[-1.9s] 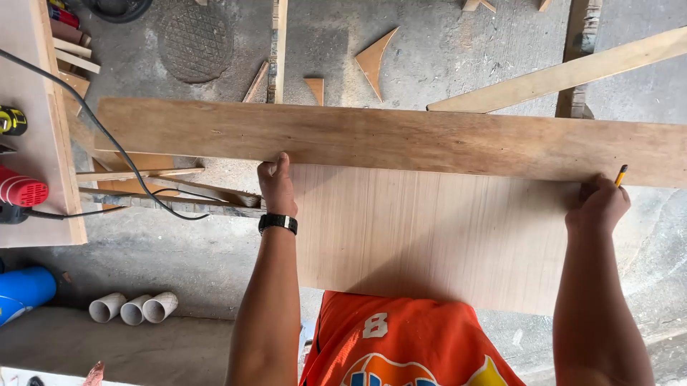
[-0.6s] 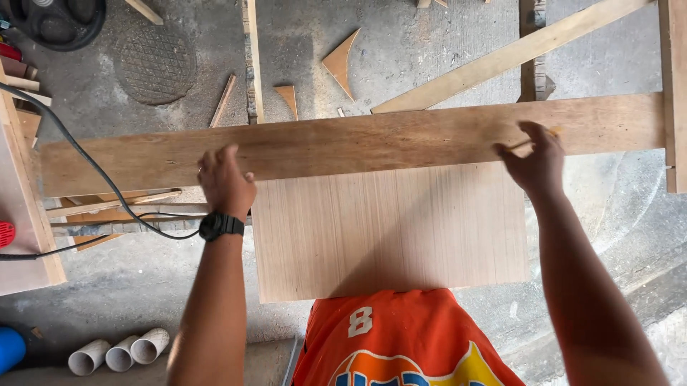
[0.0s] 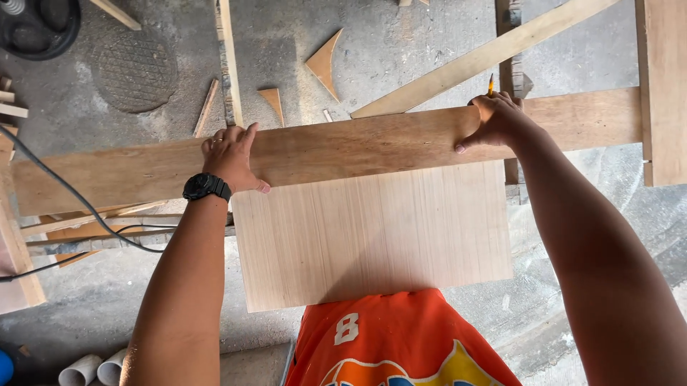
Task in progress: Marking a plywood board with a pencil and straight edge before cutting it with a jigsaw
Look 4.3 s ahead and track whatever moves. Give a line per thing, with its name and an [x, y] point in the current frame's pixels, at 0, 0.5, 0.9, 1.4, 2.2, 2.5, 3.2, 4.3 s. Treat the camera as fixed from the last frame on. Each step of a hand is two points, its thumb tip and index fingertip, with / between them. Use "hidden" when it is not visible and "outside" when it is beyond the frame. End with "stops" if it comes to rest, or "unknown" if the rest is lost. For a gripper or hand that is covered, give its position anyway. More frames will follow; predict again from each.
large wooden T-square straight edge with diagonal brace: [360, 147] [365, 166] [368, 180] [370, 181] [366, 193] [364, 193] [361, 199] [359, 204]
yellow pencil: [491, 88] [489, 154] [487, 213] [485, 299] [537, 215] [497, 182] [444, 170] [448, 180]
left hand: [269, 192]/[256, 126] [262, 187]/[243, 158] [246, 214]/[256, 195] [249, 216]/[258, 201] [268, 232]/[263, 223] [270, 222]/[261, 210] [266, 247]/[245, 181] [260, 248]/[230, 177]
right hand: [452, 156]/[473, 105] [500, 142]/[514, 134] [511, 176]/[530, 172] [470, 283]/[449, 275] [487, 202]/[515, 203] [453, 199]/[471, 171] [431, 224]/[430, 159] [433, 237]/[430, 170]

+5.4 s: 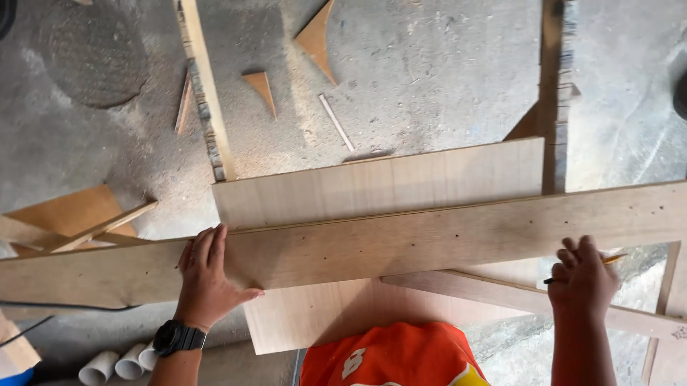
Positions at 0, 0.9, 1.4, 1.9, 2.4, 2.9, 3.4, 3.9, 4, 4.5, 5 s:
yellow pencil: [588, 269] [569, 257] [564, 253] [565, 251] [560, 251] [564, 250] [563, 251] [563, 252] [562, 252] [563, 254] [553, 260]
left hand: [261, 297]/[223, 229] [257, 296]/[225, 233] [259, 295]/[225, 232] [259, 294]/[224, 232] [315, 296]/[294, 225] [357, 280]/[363, 218] [357, 281]/[362, 219] [357, 281]/[362, 219] [356, 282]/[362, 218] [343, 258]/[364, 217] [342, 247]/[364, 215]
right hand: [580, 234]/[583, 242] [551, 239]/[556, 254] [550, 237]/[552, 245] [551, 236]/[553, 244] [549, 237]/[552, 247] [553, 237]/[552, 242] [552, 237]/[552, 247] [553, 236]/[551, 245] [551, 237]/[551, 246] [542, 249]/[547, 260] [544, 260]/[547, 250]

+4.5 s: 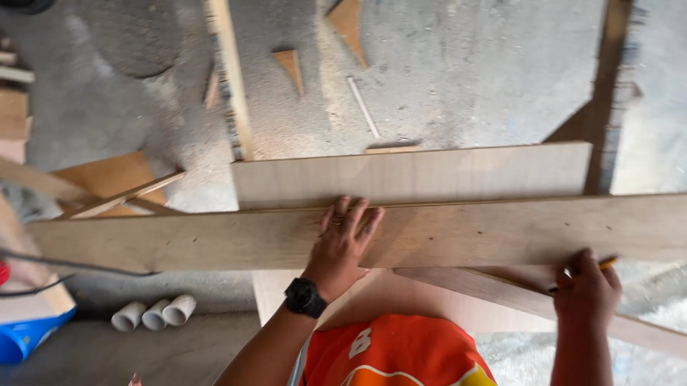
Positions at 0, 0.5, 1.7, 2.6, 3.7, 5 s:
yellow pencil: [596, 270] [583, 276] [588, 281] [586, 269] [585, 270] [580, 274]
left hand: [356, 248]/[381, 209] [355, 237]/[381, 207] [377, 272]/[379, 211] [367, 273]/[372, 212] [366, 273]/[372, 212] [376, 262]/[377, 209]
right hand: [572, 262]/[576, 275] [573, 274]/[577, 263] [607, 250]/[598, 261] [583, 251]/[574, 262] [584, 253]/[574, 260] [566, 288]/[576, 267]

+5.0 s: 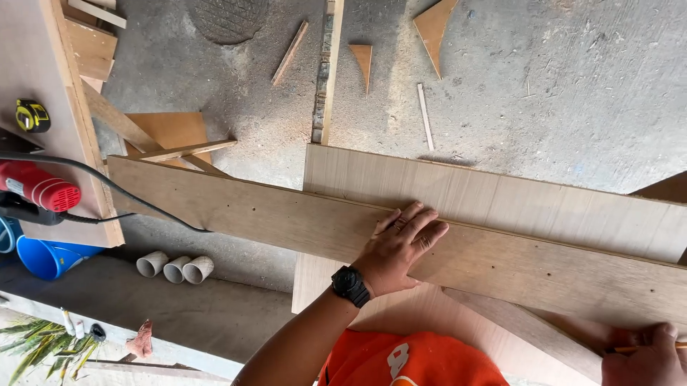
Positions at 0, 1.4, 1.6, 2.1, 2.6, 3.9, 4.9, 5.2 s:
yellow pencil: [644, 347] [680, 349] [628, 353] outside [406, 198] [438, 210] [680, 251] [561, 220]
left hand: [426, 278]/[444, 226] [422, 276]/[444, 228] [423, 281]/[444, 228] [434, 273]/[447, 225] [454, 266]/[434, 232] [448, 269]/[435, 227] [447, 269]/[433, 225] [452, 264]/[439, 225]
right hand: [624, 358]/[641, 339] [624, 340]/[639, 348] [616, 360]/[569, 326] outside [410, 199]/[398, 193] [449, 208]/[451, 213] outside/[677, 233] [547, 201]/[541, 192]

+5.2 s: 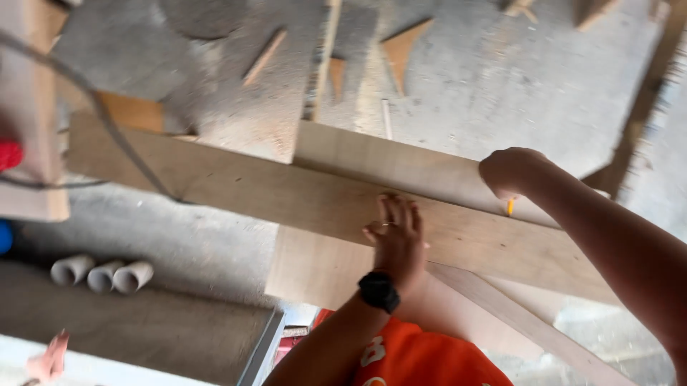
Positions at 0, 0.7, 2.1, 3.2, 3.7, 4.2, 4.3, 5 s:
large wooden T-square straight edge with diagonal brace: [424, 229] [391, 215] [428, 208] [472, 226] [543, 218] [505, 221] [492, 216] [458, 223]
light rectangular plywood board: [424, 247] [424, 247] [426, 271] [415, 291] [402, 249] [350, 216] [357, 207] [361, 243]
yellow pencil: [511, 205] [268, 119] [508, 288] [544, 366] [575, 384] [538, 361] [531, 354] [532, 346]
left hand: [423, 244]/[414, 208] [413, 231]/[410, 198] [317, 259]/[299, 226] [291, 253]/[303, 254] [289, 256]/[309, 246] [332, 251]/[334, 239] [342, 250]/[350, 238] [310, 261]/[344, 239]
right hand: [501, 188]/[496, 183] [273, 105]/[267, 103] [496, 309]/[509, 282] [511, 368]/[537, 373] [536, 372]/outside [503, 357]/[536, 383] [496, 351]/[531, 377] [495, 352]/[524, 357]

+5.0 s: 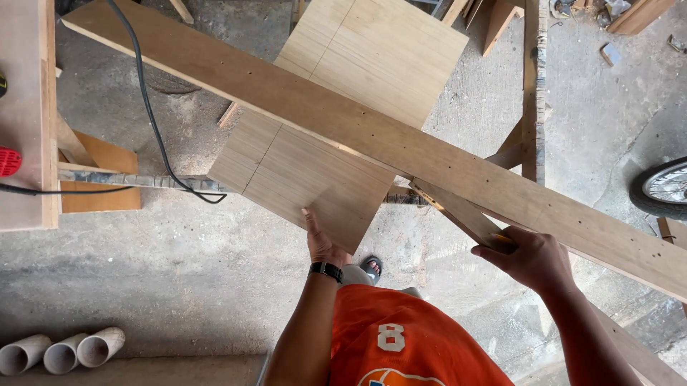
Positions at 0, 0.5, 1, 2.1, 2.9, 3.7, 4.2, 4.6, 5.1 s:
large wooden T-square straight edge with diagonal brace: [419, 154] [411, 155] [405, 155] [349, 187] [345, 185] [372, 169] [389, 167] stops
light rectangular plywood board: [341, 113] [322, 129] [309, 131] [315, 116] [371, 75] stops
yellow pencil: [503, 238] [509, 227] [545, 148] [434, 139] [435, 201] [457, 179] [478, 172] [474, 165] [471, 158]
left hand: [301, 210]/[328, 198] [332, 229]/[346, 218] [323, 243]/[328, 247] [263, 199]/[226, 198] [240, 183]/[238, 203] [275, 175]/[288, 199] [297, 180]/[287, 199] [297, 180]/[294, 197] [300, 183]/[292, 200]
right hand: [476, 253]/[501, 253] [486, 245]/[493, 233] [533, 172]/[543, 186] [417, 151]/[432, 151] [423, 232]/[425, 180] [465, 211]/[443, 155] [486, 206]/[461, 149] [485, 201]/[460, 146] [486, 190]/[459, 145]

